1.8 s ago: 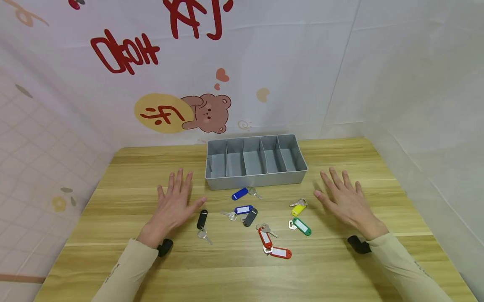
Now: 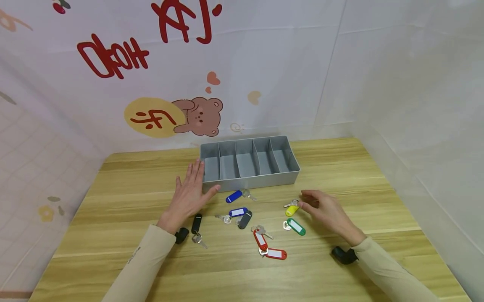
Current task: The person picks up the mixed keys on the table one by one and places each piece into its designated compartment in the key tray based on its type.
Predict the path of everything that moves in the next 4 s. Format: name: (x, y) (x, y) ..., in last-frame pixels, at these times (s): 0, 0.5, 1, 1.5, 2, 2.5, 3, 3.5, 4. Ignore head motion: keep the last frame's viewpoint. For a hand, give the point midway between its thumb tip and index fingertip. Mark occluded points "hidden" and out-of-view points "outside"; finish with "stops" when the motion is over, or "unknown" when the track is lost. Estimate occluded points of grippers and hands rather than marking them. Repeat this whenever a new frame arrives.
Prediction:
key with yellow tag: (292, 209) (292, 209) (293, 209) (301, 206) (312, 198) (310, 179) (300, 166) (291, 158) (282, 158)
right hand: (302, 199) (300, 205) (303, 205) (309, 200) (316, 191) (316, 174) (304, 159) (295, 148) (283, 150)

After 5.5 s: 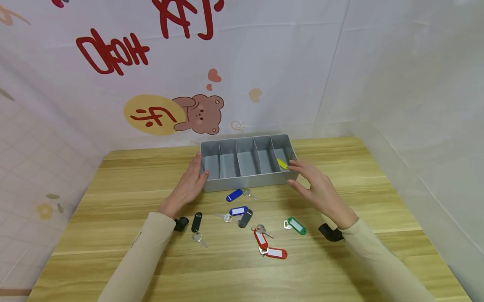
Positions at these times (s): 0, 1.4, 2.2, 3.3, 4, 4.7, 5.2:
key with green tag: (296, 226) (296, 226) (295, 225) (297, 228) (299, 220) (295, 213) (292, 204)
right hand: (290, 176) (290, 222) (288, 226) (289, 225) (294, 216) (297, 209) (296, 201)

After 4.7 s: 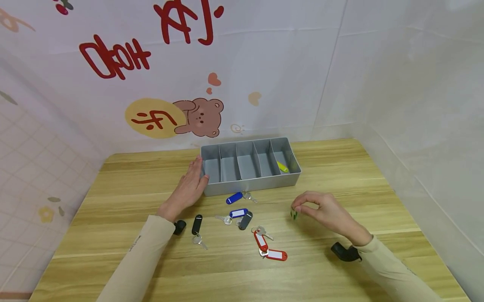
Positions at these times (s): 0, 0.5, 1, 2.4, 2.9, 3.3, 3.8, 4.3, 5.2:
key with green tag: (294, 214) (291, 206) (289, 195) (274, 163) (270, 166) (267, 168) stops
right hand: (296, 211) (295, 203) (293, 190) (274, 155) (270, 156) (268, 160) (268, 160) (269, 161) (275, 193)

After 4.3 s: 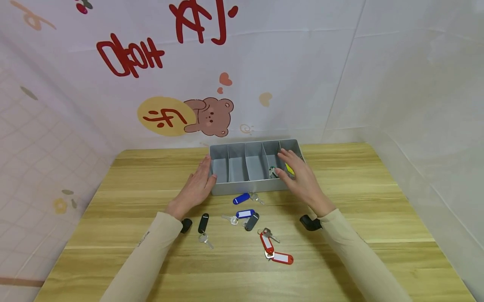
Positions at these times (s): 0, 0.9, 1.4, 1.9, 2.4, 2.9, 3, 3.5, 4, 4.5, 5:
key with red tag: (268, 240) (268, 240) (268, 240) (268, 240) (268, 240) (267, 241) (267, 241) (267, 242) (269, 242) (273, 239) (271, 228)
right hand: (278, 163) (284, 195) (275, 209) (266, 220) (260, 228) (259, 233) (259, 233) (261, 235) (264, 234) (270, 232) (274, 227)

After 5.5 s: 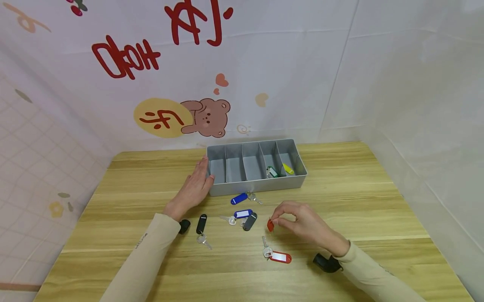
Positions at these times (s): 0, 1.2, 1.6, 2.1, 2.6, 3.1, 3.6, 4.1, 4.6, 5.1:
key with red tag: (271, 225) (275, 203) (273, 197) (264, 182) (257, 169) (254, 170) stops
right hand: (274, 224) (280, 200) (278, 192) (268, 176) (259, 163) (256, 163) (255, 166) (254, 168) (253, 163) (258, 173)

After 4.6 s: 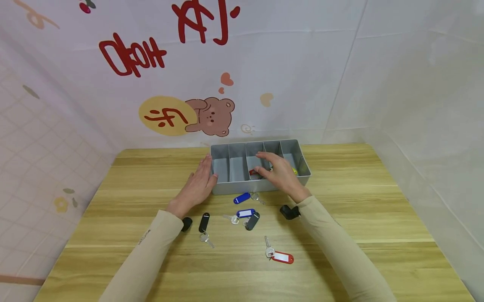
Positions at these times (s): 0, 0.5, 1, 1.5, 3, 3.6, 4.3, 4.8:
right hand: (256, 162) (262, 173) (267, 193) (269, 216) (265, 261) (269, 261) (272, 258) (274, 249)

